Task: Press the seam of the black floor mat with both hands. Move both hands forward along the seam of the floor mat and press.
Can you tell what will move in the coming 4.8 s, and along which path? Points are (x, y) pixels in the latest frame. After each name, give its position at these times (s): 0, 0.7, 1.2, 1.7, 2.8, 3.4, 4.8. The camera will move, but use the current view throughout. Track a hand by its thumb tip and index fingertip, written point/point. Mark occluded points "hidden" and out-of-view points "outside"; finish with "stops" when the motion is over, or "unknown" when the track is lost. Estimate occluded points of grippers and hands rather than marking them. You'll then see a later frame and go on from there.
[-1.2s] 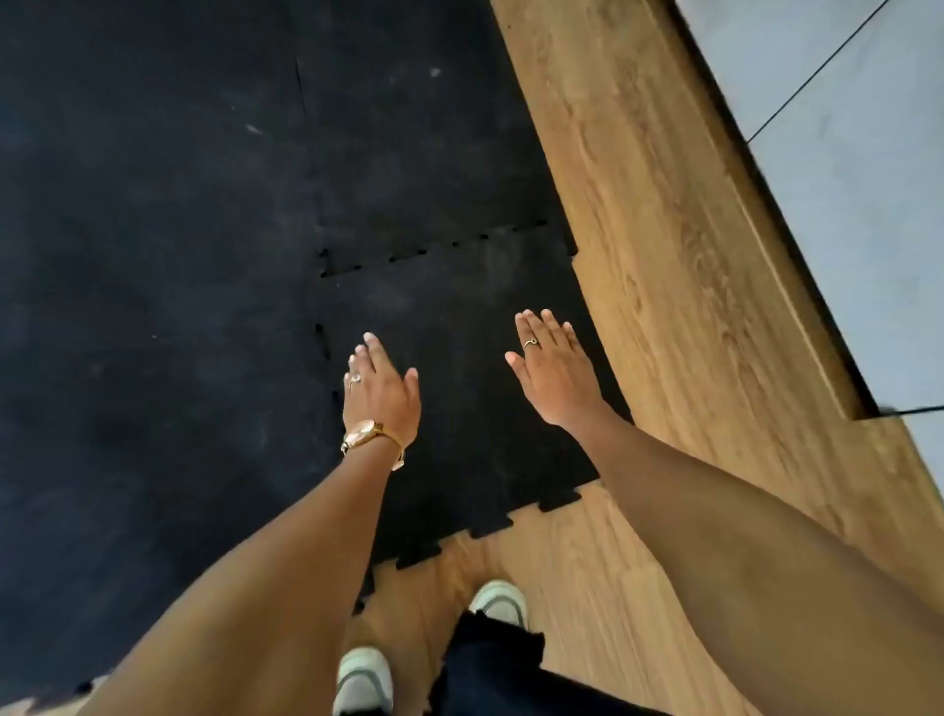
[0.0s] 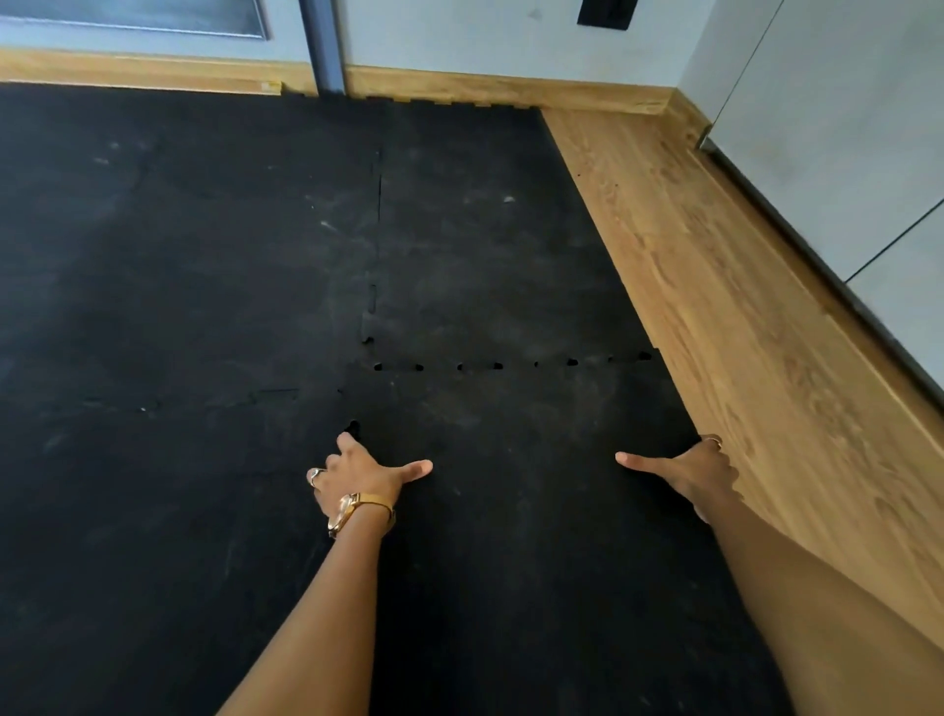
black interlocking floor mat tile: (531, 517) (541, 553) (540, 543) (540, 546) (540, 544) (538, 529) (536, 522)
left hand: (429, 464)/(344, 441) (436, 488)/(361, 447) (439, 486)/(370, 447) (436, 494)/(378, 453) (431, 490)/(371, 453) (461, 467)/(419, 366) (537, 498)/(546, 390)
right hand: (613, 457)/(706, 450) (654, 463)/(737, 473) (658, 452)/(717, 442) (654, 460)/(716, 450) (657, 461)/(712, 450) (533, 420)/(553, 367) (602, 441)/(617, 369)

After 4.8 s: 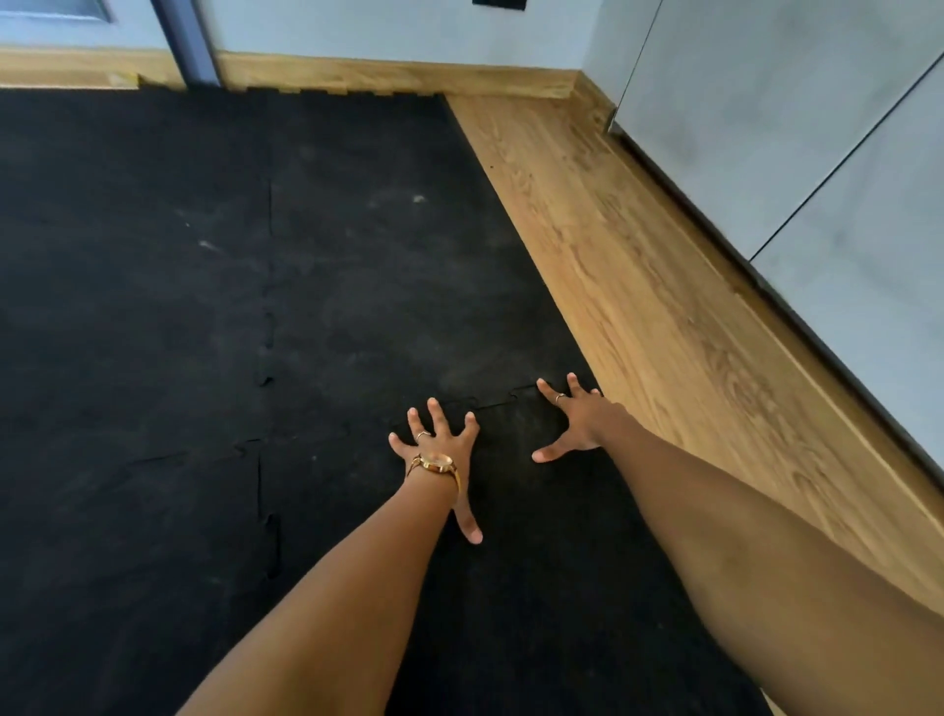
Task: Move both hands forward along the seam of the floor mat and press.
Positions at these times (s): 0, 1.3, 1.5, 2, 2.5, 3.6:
black interlocking floor mat tile: (472, 568) (473, 642) stops
left hand: (472, 538)/(473, 412) outside/(273, 519) outside/(270, 529) (299, 703)/(269, 595) outside/(283, 637) (301, 568)/(286, 440)
right hand: (535, 460)/(545, 378) outside/(303, 565) outside/(305, 582) outside/(311, 662) outside (336, 702)/(331, 551)

